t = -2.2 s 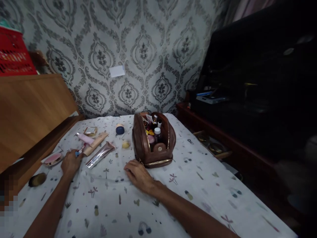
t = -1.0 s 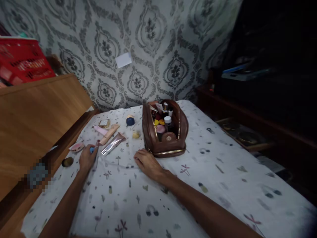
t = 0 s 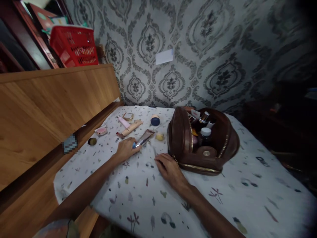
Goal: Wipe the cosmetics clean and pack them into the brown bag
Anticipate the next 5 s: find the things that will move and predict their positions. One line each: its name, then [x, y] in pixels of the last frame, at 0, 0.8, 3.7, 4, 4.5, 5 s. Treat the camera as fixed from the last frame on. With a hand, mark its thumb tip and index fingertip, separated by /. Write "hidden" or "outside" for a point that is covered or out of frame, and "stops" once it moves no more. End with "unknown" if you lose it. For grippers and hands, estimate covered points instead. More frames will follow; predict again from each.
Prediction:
blue cleaning cloth: [135, 145] [121, 135] hidden hidden [110, 140] [106, 149]
left hand: [139, 146]/[135, 145] [123, 134]/[122, 134] unknown

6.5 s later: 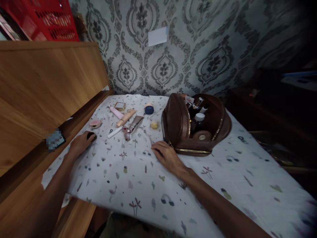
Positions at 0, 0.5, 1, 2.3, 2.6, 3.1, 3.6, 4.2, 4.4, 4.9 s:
blue cleaning cloth: hidden [94, 134] [137, 124] [140, 122] [137, 123] [140, 123] [123, 129] [83, 138] [86, 142] [96, 145]
short black and brown makeup brush: [92, 137] [94, 136] [97, 135] [97, 135] [97, 135] [97, 135] [97, 135] [100, 136] [106, 142] [122, 140]
small yellow cosmetic container: [154, 125] [154, 125] hidden [159, 121] [159, 123] [158, 123] [148, 126] stops
left hand: [95, 134]/[91, 134] [117, 127]/[115, 125] [162, 122]/[157, 122] [162, 122]/[158, 117] [155, 115]/[153, 114] [157, 127]/[158, 121] [123, 120]/[123, 117] [103, 138]/[101, 133] [104, 142]/[106, 138] [120, 147]/[120, 138]

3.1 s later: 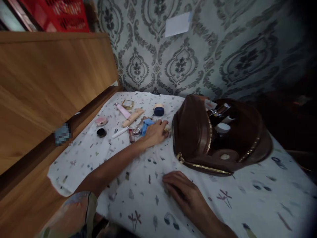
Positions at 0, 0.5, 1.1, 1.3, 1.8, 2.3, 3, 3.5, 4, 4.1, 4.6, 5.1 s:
blue cleaning cloth: [147, 126] [128, 132] [87, 137] [89, 142] [99, 146] [130, 160] [132, 148] [147, 151] [139, 146] [138, 146] [142, 148] [143, 151]
short black and brown makeup brush: [102, 133] [102, 133] [104, 136] [109, 143] [126, 143] [143, 151] [144, 153] [159, 156] [153, 150] [154, 149] [160, 151] [155, 155]
small yellow cosmetic container: [167, 128] [156, 130] stops
left hand: [167, 133]/[168, 126] [128, 123]/[129, 118] [107, 138]/[105, 133] [107, 145]/[109, 139] [123, 151]/[124, 141] [142, 146]/[145, 145] [141, 145]/[143, 142] [155, 155]/[163, 152] [156, 157]/[158, 141] [155, 155]/[158, 141] [152, 155]/[157, 145] [151, 149]/[154, 147]
right hand: [168, 184]/[162, 184] [166, 185]/[160, 185] [147, 174]/[143, 175] [147, 175]/[144, 174] [149, 173]/[145, 171] [143, 161]/[144, 149] [140, 159]/[143, 151] [150, 157]/[153, 151] [159, 152]/[156, 150] [157, 152]/[156, 150] [157, 154]/[161, 149] [152, 160]/[157, 150]

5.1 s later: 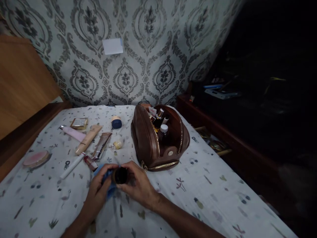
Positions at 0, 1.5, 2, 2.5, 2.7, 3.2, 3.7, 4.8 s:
blue cleaning cloth: [105, 178] [100, 168] [114, 175] [138, 156] [139, 159] [142, 156] stops
short black and brown makeup brush: [120, 175] [117, 175] [127, 175] [180, 127] [172, 129] [164, 137] hidden hidden
left hand: [113, 173]/[117, 167] [110, 179]/[118, 169] [119, 174]/[127, 167] [163, 163]/[170, 145] [162, 163]/[168, 142] [163, 166]/[171, 163] [163, 168]/[171, 165] [163, 169]/[169, 166]

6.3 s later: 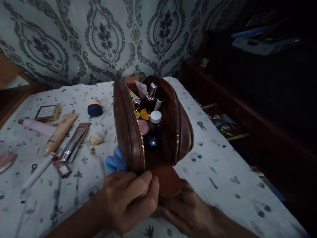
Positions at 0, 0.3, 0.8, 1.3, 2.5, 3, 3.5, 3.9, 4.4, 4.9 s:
blue cleaning cloth: [116, 161] [119, 161] [98, 179] [93, 205] [36, 114] [44, 112] [50, 111] [49, 116] [50, 125] [63, 134]
square gold compact: [48, 113] [48, 113] [48, 113] [48, 113] [52, 113] [56, 112] [58, 111] [62, 114] [71, 117] [75, 116]
left hand: [147, 189]/[158, 183] [146, 184]/[157, 183] [129, 201]/[132, 185] [107, 196]/[103, 190] [41, 115]/[30, 113] unknown
right hand: [159, 203]/[158, 209] [159, 203]/[158, 209] [155, 204]/[157, 217] [108, 227]/[128, 230] [88, 211]/[101, 225] [88, 215]/[99, 220] [88, 211]/[99, 220] [91, 206]/[102, 217] [87, 208]/[102, 218] [86, 211]/[99, 224]

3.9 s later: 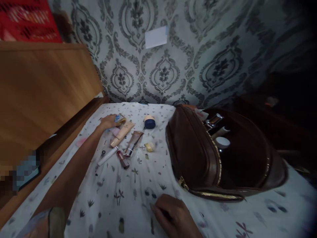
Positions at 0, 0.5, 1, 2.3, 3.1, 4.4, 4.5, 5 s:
blue cleaning cloth: [118, 120] [116, 126] [125, 135] [123, 144] [123, 144] [122, 146] [120, 153] [151, 200]
square gold compact: [120, 120] [125, 124] [130, 124] [145, 152] [146, 173] [145, 184] [144, 184] [157, 188]
left hand: [122, 124]/[118, 118] [123, 122]/[117, 120] [129, 121]/[125, 122] [146, 166]/[145, 154] [144, 186]/[142, 177] [118, 139]/[117, 144] [118, 143]/[121, 147] [156, 212]/[150, 209]
right hand: [153, 204]/[160, 222] [151, 204]/[160, 223] [152, 206]/[161, 225] [151, 209]/[165, 228] [156, 200]/[156, 177] [150, 206]/[150, 187] [151, 205]/[150, 188] [152, 207]/[149, 193]

